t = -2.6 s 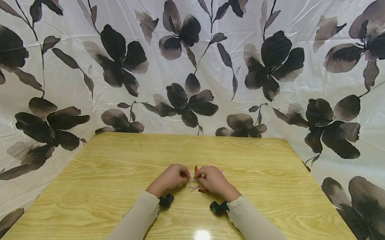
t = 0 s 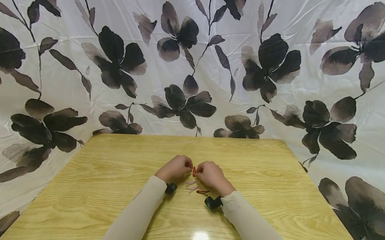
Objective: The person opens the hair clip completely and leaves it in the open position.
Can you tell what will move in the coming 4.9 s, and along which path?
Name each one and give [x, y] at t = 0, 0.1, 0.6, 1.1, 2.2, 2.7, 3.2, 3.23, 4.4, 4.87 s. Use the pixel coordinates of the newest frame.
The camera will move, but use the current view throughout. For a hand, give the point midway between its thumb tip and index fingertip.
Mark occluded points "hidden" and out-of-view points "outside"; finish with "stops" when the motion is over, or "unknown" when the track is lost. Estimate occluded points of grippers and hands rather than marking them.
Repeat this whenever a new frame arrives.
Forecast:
right hand: [190, 174] [190, 174] [190, 175] [190, 175] [193, 169] [193, 164] stops

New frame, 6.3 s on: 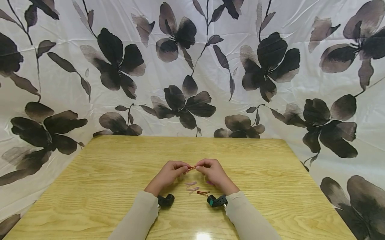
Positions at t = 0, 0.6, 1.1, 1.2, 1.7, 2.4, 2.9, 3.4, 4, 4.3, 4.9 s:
red hair clip: [192, 167] [190, 171] [189, 173] [189, 173] [189, 175] [189, 177] [189, 177] [190, 177] [191, 178] [191, 178] hidden
left hand: [184, 167] [182, 168] [181, 171] [181, 172] [180, 174] [181, 175] [181, 175] [180, 175] [183, 174] [185, 173] [194, 173]
right hand: [190, 166] [188, 169] [188, 171] [188, 172] [187, 174] [187, 175] [187, 175] [187, 175] [190, 172] [192, 170] [198, 169]

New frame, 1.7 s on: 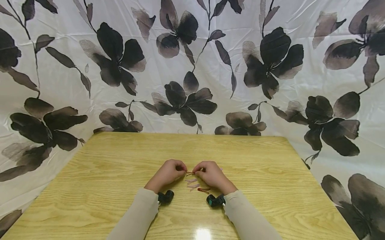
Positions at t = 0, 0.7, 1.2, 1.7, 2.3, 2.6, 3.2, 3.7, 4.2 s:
left hand: [181, 171] [182, 172] [182, 172] [181, 172] [184, 171] [186, 170] [194, 170] [200, 172] [204, 174]
right hand: [188, 171] [188, 173] [188, 173] [188, 173] [191, 169] [192, 168] [198, 166] [204, 168] [208, 174]

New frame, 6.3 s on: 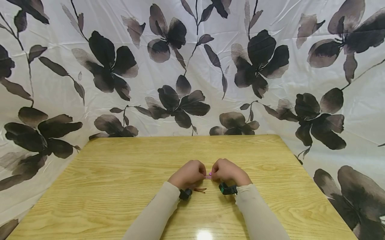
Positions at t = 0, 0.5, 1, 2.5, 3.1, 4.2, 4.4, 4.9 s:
purple-pink hair clip: [208, 177] [205, 170] [203, 166] [191, 166] stops
left hand: [198, 176] [196, 169] [195, 167] [184, 165] stops
right hand: [208, 177] [204, 171] [201, 165] [189, 164] stops

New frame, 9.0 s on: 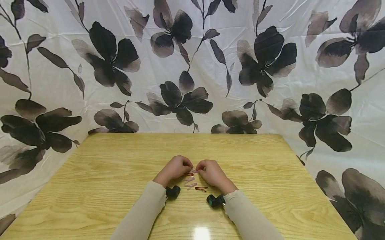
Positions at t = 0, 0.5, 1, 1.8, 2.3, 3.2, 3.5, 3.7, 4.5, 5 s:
left hand: [187, 167] [186, 168] [187, 167] [188, 164] [194, 163] [203, 166] [204, 167] [205, 168] stops
right hand: [191, 170] [191, 170] [190, 169] [196, 161] [200, 159] [207, 160] [209, 162] [210, 163] [212, 168] [214, 169]

